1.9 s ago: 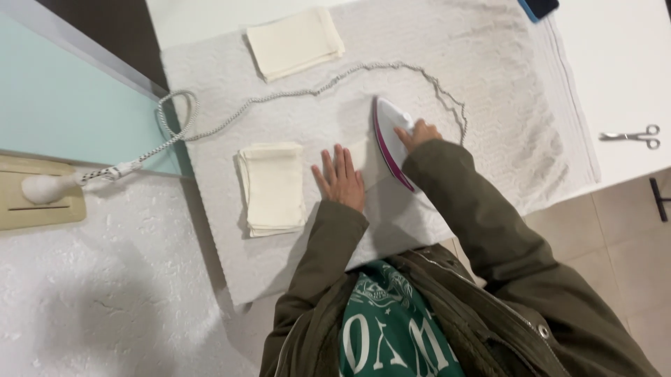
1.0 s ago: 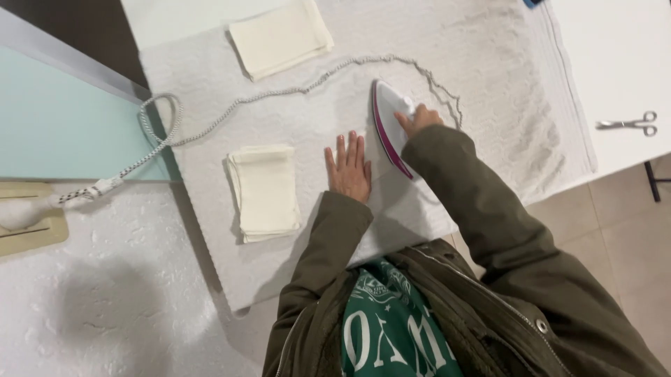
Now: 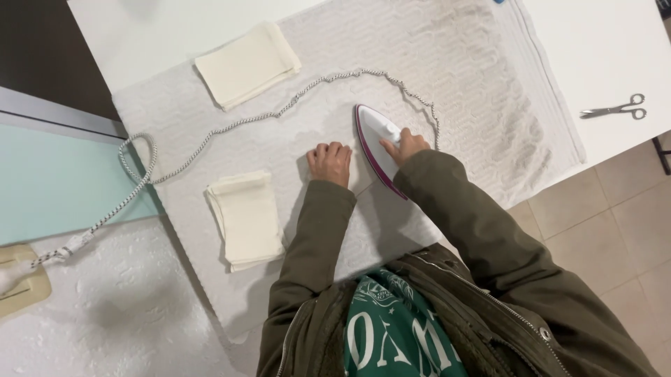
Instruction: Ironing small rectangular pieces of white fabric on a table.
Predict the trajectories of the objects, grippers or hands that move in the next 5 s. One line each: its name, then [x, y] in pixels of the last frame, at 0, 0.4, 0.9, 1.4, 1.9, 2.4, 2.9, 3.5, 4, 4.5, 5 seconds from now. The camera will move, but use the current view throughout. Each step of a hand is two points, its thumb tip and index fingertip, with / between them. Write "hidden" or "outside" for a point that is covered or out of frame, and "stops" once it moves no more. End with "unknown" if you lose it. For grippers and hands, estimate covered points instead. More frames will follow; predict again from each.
white and magenta iron: [381, 147] [382, 145] [393, 148] [416, 128] [366, 151] [407, 118] [432, 119] [416, 126] [370, 152] [379, 162] [371, 165]
white rectangular fabric piece: [350, 171] [348, 171] [351, 169] [353, 168] [344, 173] [355, 168] [340, 158] [359, 178] [351, 187] [352, 195] [352, 204]
left hand: [350, 150]/[348, 149] [316, 145]/[308, 136] [367, 173]/[351, 147] [353, 181]/[336, 156] [332, 186]/[314, 165] [334, 176]/[315, 158] [324, 180]/[321, 176] [329, 217]/[327, 204] [325, 215]/[328, 196] stops
right hand: [381, 140]/[402, 138] [382, 140]/[403, 138] [392, 141]/[412, 141] [410, 128]/[429, 128] [367, 154]/[385, 151] [407, 119]/[426, 107] [378, 129]/[373, 130] [425, 123]/[442, 115] [372, 150]/[392, 150] [378, 155]/[398, 154] [372, 157]/[390, 159]

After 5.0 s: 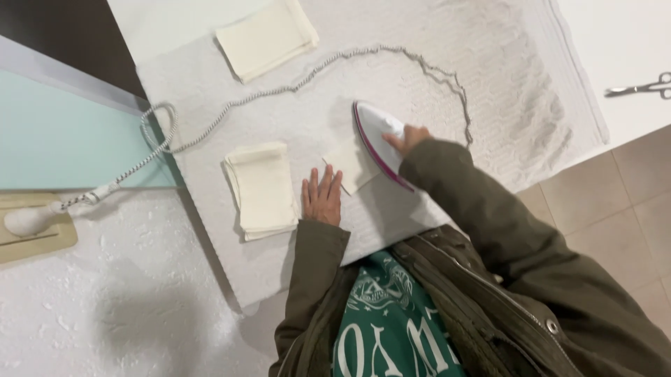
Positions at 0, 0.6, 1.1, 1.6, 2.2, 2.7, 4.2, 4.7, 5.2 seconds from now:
white and magenta iron: [382, 142] [371, 147] [359, 146] [349, 148] [343, 152] [348, 160] [363, 147] [374, 129] [389, 129]
white rectangular fabric piece: [360, 162] [351, 151] [351, 151] [351, 151] [351, 151] [351, 151] [354, 159] stops
left hand: [336, 189]/[337, 169] [339, 186]/[323, 165] [337, 187]/[317, 163] [330, 186]/[313, 165] [329, 187]/[315, 165] [326, 191]/[316, 165] [322, 189]/[334, 165] [319, 192]/[333, 165] [328, 172]/[326, 160]
right hand: [382, 132]/[401, 136] [370, 141]/[391, 140] [359, 145]/[381, 145] [351, 152]/[374, 152] [346, 157]/[370, 155] [346, 160]/[369, 158] [361, 142]/[385, 141] [374, 127]/[398, 128] [389, 124]/[413, 127]

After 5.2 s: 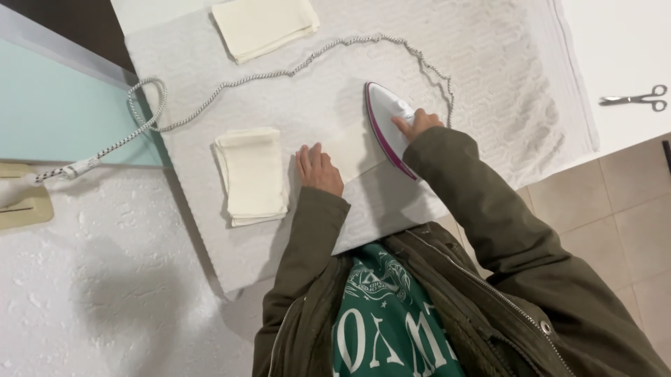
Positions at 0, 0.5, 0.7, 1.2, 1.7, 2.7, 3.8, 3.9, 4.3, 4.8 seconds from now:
white and magenta iron: [392, 126] [405, 94] [457, 92] [457, 92] [457, 92] [457, 92] [457, 92] [457, 92] [457, 92] [419, 103]
white rectangular fabric piece: [354, 156] [350, 151] [334, 150] [281, 16] [279, 4] stops
white rectangular fabric piece: [254, 174] [254, 174] [254, 174] [254, 174] [254, 174] [290, 155] [345, 168] [352, 170] [357, 159] [350, 154]
left hand: [329, 165]/[327, 153] [326, 157]/[315, 152] [318, 148]/[310, 142] [249, 16]/[249, 19] [253, 37]/[247, 29] [290, 129]/[292, 120] [311, 168]/[303, 162] [322, 166]/[315, 162] [324, 159]/[318, 153] [339, 183]/[331, 164]
right hand: [394, 121]/[417, 125] [396, 104]/[406, 68] [353, 146]/[336, 123] [311, 2]/outside outside [307, 146]/[304, 122] [369, 161]/[363, 148] [381, 163]/[374, 140] [385, 128]/[381, 113] [420, 98]/[435, 94]

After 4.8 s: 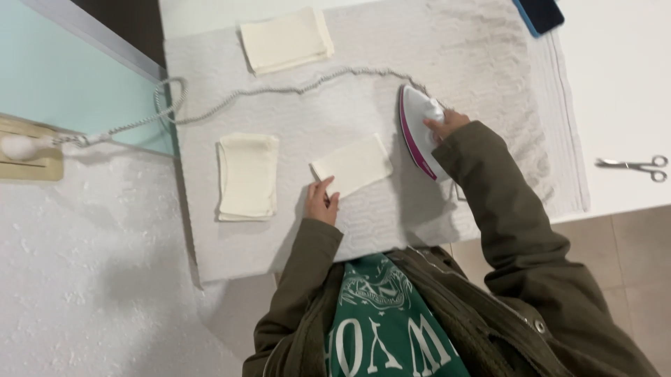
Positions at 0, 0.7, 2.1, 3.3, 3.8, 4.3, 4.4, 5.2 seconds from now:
white and magenta iron: [421, 129] [379, 161] [353, 166] [351, 170] [345, 162] [355, 170] [349, 169] [349, 171]
white rectangular fabric piece: [352, 168] [353, 173] [367, 155] stops
left hand: [339, 193]/[333, 175] [336, 197]/[327, 176] [334, 192]/[321, 169] stops
right hand: [423, 124]/[437, 123] [377, 157]/[395, 152] [355, 166]/[374, 159] [349, 166]/[369, 162] [348, 165]/[369, 162] [353, 168]/[374, 165] stops

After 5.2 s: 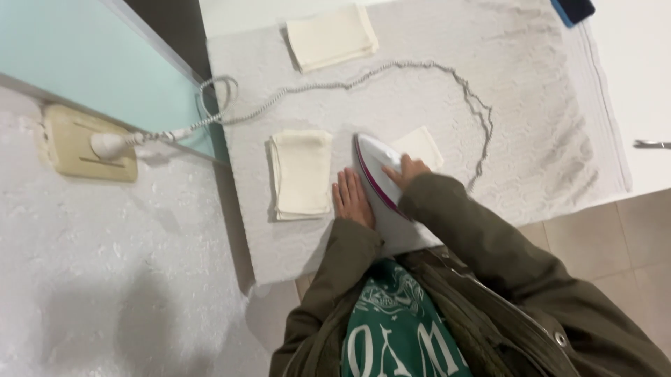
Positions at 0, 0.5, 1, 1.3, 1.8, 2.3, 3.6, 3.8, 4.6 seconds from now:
white and magenta iron: [380, 170] [380, 166] [389, 170] [384, 165] [383, 155] [384, 156] [401, 158] [402, 153] [403, 146]
white rectangular fabric piece: [407, 157] [407, 157] [407, 157] [407, 157] [407, 157] [412, 152] [395, 163] [393, 163] [386, 163]
left hand: [361, 194]/[352, 169] [363, 194]/[353, 170] [364, 196]/[355, 171] [363, 193]/[353, 169] [364, 194]/[353, 169] [371, 191]/[362, 163] [378, 181]/[364, 156] stops
right hand: [382, 168]/[402, 166] [384, 165]/[405, 163] [388, 166]/[409, 164] [385, 163]/[406, 160] [387, 160]/[407, 158] [388, 159]/[409, 158] [399, 150]/[420, 152] [401, 148]/[422, 150] [406, 141]/[424, 146]

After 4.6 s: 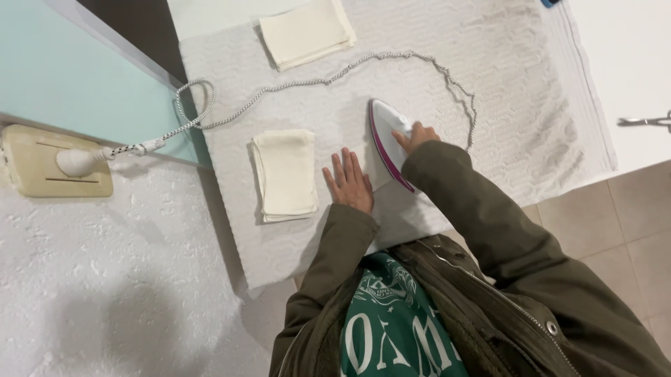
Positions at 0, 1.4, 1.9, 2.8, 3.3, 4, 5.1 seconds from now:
white and magenta iron: [392, 140] [404, 143] [404, 138] [415, 136] [414, 132] [433, 133] [370, 165]
white rectangular fabric piece: [374, 159] [381, 160] [383, 158] [389, 156] [390, 155] [393, 160] [393, 147]
left hand: [365, 176]/[351, 153] [385, 163]/[371, 137] [388, 164]/[380, 139] [388, 163]/[375, 138] [388, 165]/[375, 139] [382, 171]/[367, 147] [354, 193]/[335, 172]
right hand: [395, 135]/[413, 139] [403, 136]/[425, 140] [406, 133]/[427, 136] [416, 130]/[435, 133] [416, 127]/[437, 132] [435, 123]/[454, 125] [368, 166]/[390, 164]

